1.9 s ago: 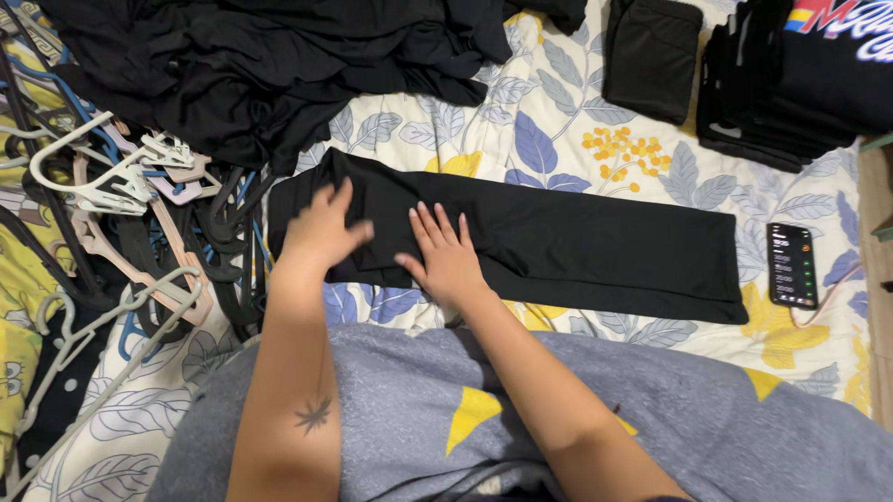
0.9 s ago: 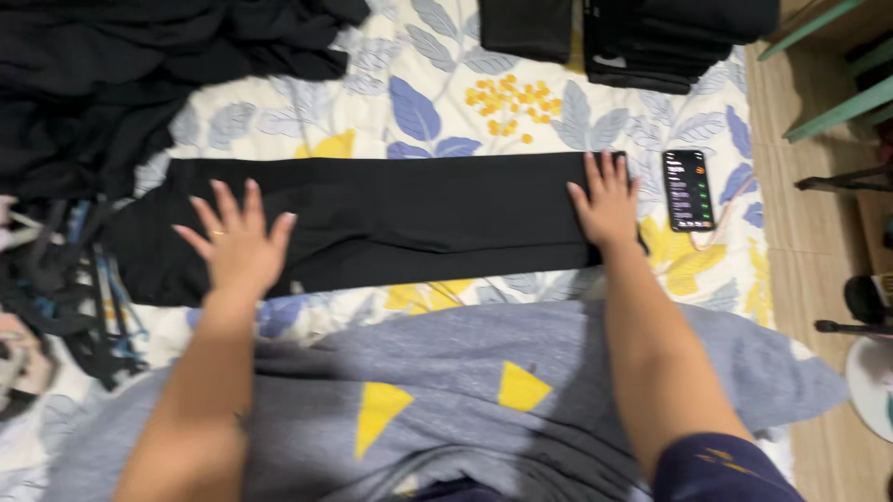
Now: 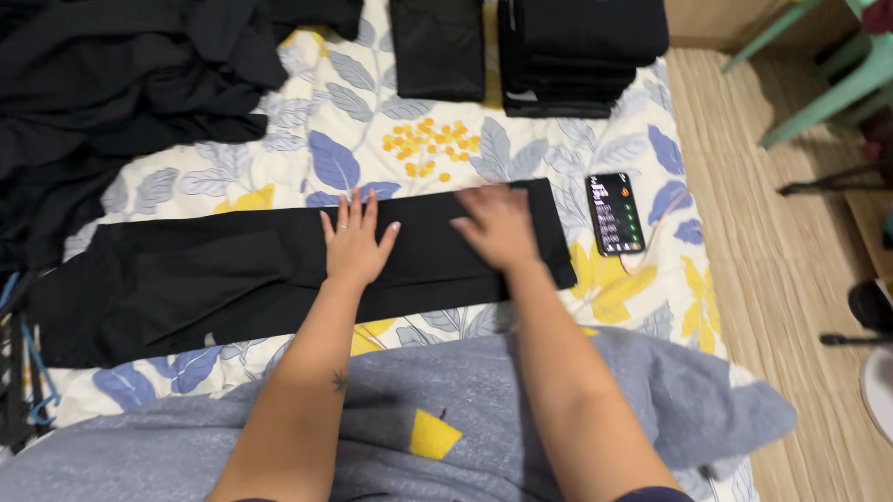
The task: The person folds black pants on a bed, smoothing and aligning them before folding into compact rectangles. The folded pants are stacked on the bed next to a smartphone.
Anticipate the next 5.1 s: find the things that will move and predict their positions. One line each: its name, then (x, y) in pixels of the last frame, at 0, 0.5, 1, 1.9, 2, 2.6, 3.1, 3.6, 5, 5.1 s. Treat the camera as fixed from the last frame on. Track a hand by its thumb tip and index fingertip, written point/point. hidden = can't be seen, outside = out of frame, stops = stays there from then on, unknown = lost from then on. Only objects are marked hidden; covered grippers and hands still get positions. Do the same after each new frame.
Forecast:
black buttoned garment: (314, 268) (338, 255) (328, 253) (381, 248) (395, 245) (403, 250) (389, 244) (391, 239) (385, 247) (386, 251)
left hand: (395, 226)/(370, 191) (186, 259)/(135, 240) (139, 270)/(79, 298) (243, 211)/(240, 191) (252, 214)/(243, 195) (284, 228)/(267, 201) (315, 262)/(313, 238) (314, 240)/(308, 233) (318, 276)/(318, 272) (321, 280)/(321, 273)
right hand: (461, 226)/(467, 196) (444, 190)/(448, 156) (359, 250)/(346, 217) (388, 214)/(356, 221) (373, 223)/(361, 219) (359, 213)/(351, 188) (367, 265)/(387, 255) (340, 276)/(343, 263) (330, 303)/(323, 296) (328, 303)/(321, 296)

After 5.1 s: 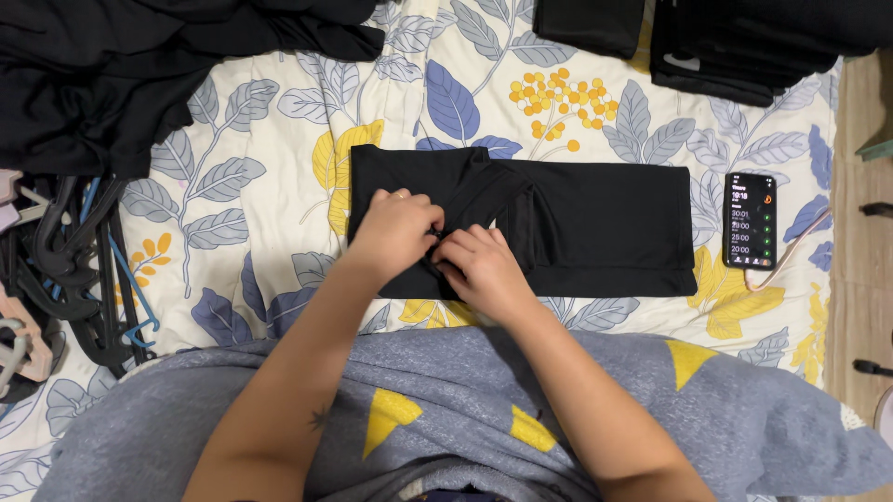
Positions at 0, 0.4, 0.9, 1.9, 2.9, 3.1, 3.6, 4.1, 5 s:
left hand: (432, 238)/(433, 231) (431, 226)/(431, 221) (441, 230)/(436, 223) (437, 227)/(438, 221) (376, 146)/(369, 140) (382, 144)/(375, 135) (388, 155)/(375, 131) (524, 274)/(533, 216) (508, 282)/(515, 274)
right hand: (446, 270)/(442, 261) (445, 238)/(449, 228) (445, 234)/(451, 228) (452, 226)/(456, 224) (480, 168)/(487, 154) (496, 156)/(501, 155) (499, 154)/(511, 154) (587, 228)/(586, 221) (548, 275)/(541, 255)

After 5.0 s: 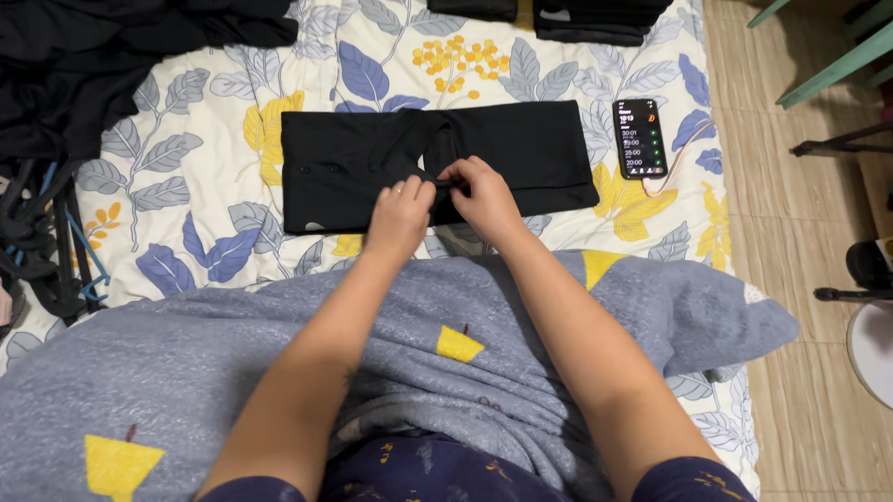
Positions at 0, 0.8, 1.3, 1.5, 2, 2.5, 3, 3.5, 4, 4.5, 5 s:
left hand: (429, 215)/(430, 202) (475, 197)/(478, 154) (484, 140)/(469, 95) (470, 143)/(448, 96) (437, 108)/(423, 85) (431, 103)/(427, 102) (431, 103)/(417, 89) (470, 157)/(462, 111) (485, 178)/(483, 172) (469, 152)/(444, 107) (390, 105)/(383, 94)
right hand: (457, 197)/(447, 180) (557, 159)/(566, 150) (576, 121)/(578, 101) (567, 108)/(573, 101) (611, 96)/(616, 84) (623, 80)/(625, 71) (612, 84)/(615, 75) (580, 102)/(594, 78) (566, 179)/(563, 167) (565, 147)/(586, 148) (564, 141)/(570, 154)

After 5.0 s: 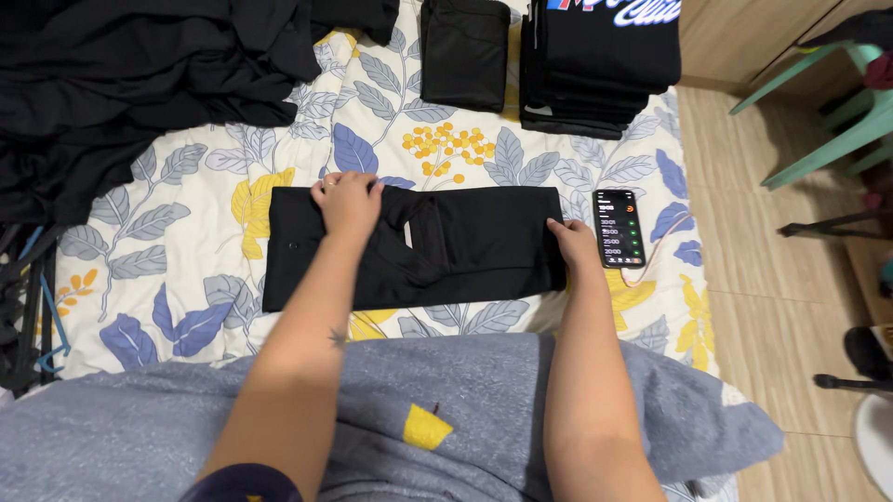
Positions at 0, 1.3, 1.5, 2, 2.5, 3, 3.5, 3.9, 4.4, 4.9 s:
black buttoned garment: (416, 245) (428, 249) (432, 251) (395, 232) (351, 241) (352, 239) (352, 239) (351, 246) stops
left hand: (381, 186)/(375, 176) (431, 217)/(421, 184) (448, 229)/(436, 186) (335, 190)/(386, 183) (290, 226)/(299, 212) (303, 240)/(261, 220) (311, 235)/(281, 216) (302, 241)/(268, 223) (296, 228)/(283, 215) (355, 232)/(344, 206)
right hand: (550, 220)/(557, 231) (552, 218)/(568, 234) (550, 229)/(565, 232) (455, 221)/(445, 188) (417, 290)/(425, 269) (422, 286)/(426, 263) (419, 287)/(423, 268) (417, 273)/(425, 267) (413, 186)/(412, 183) (379, 221)/(376, 194)

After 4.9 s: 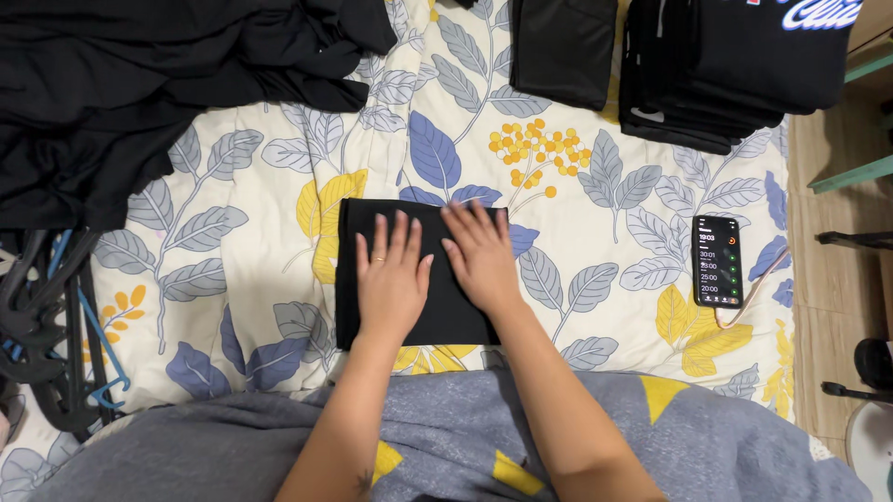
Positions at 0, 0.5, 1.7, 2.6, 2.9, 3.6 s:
black buttoned garment: (423, 272) (418, 259) (452, 219) (451, 227) (449, 224) (469, 249)
left hand: (429, 255)/(416, 222) (358, 228)/(372, 217) (442, 293)/(421, 285) (389, 230)/(382, 237) (381, 227)/(372, 228) (426, 250)/(418, 214)
right hand: (452, 240)/(452, 209) (485, 216)/(479, 216) (540, 239)/(541, 229) (536, 235)/(532, 242) (548, 235)/(546, 231) (503, 247)/(500, 223)

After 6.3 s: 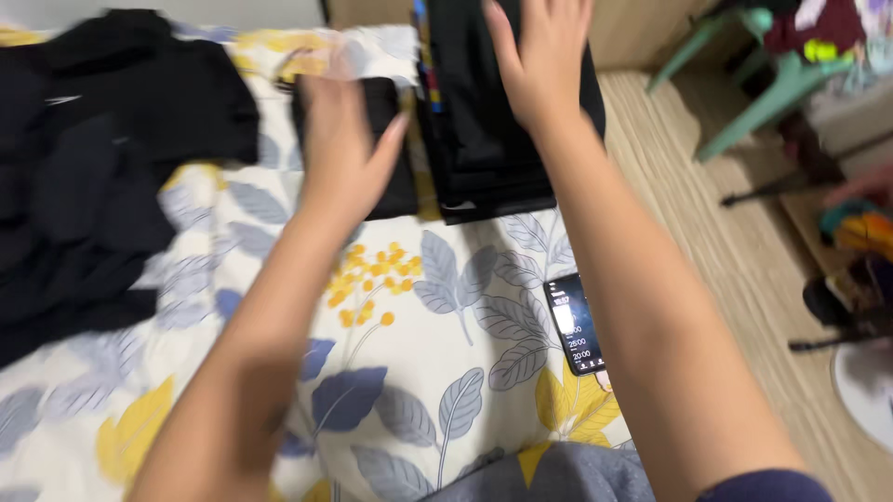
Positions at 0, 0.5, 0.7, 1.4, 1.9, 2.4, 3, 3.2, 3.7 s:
black buttoned garment: (505, 70) (509, 33) stops
black garment: hidden hidden hidden outside outside outside (258, 429) (254, 424) outside
left hand: (393, 125)/(336, 59) outside outside outside outside outside (311, 491)/(292, 460) (297, 477)/(288, 449) outside
right hand: (493, 25)/outside (179, 364)/(181, 328) (32, 425)/(1, 398) outside outside/(180, 494) (403, 286)/(406, 259) (383, 501)/(330, 455) (352, 468)/(318, 440) (414, 418)/(363, 392)

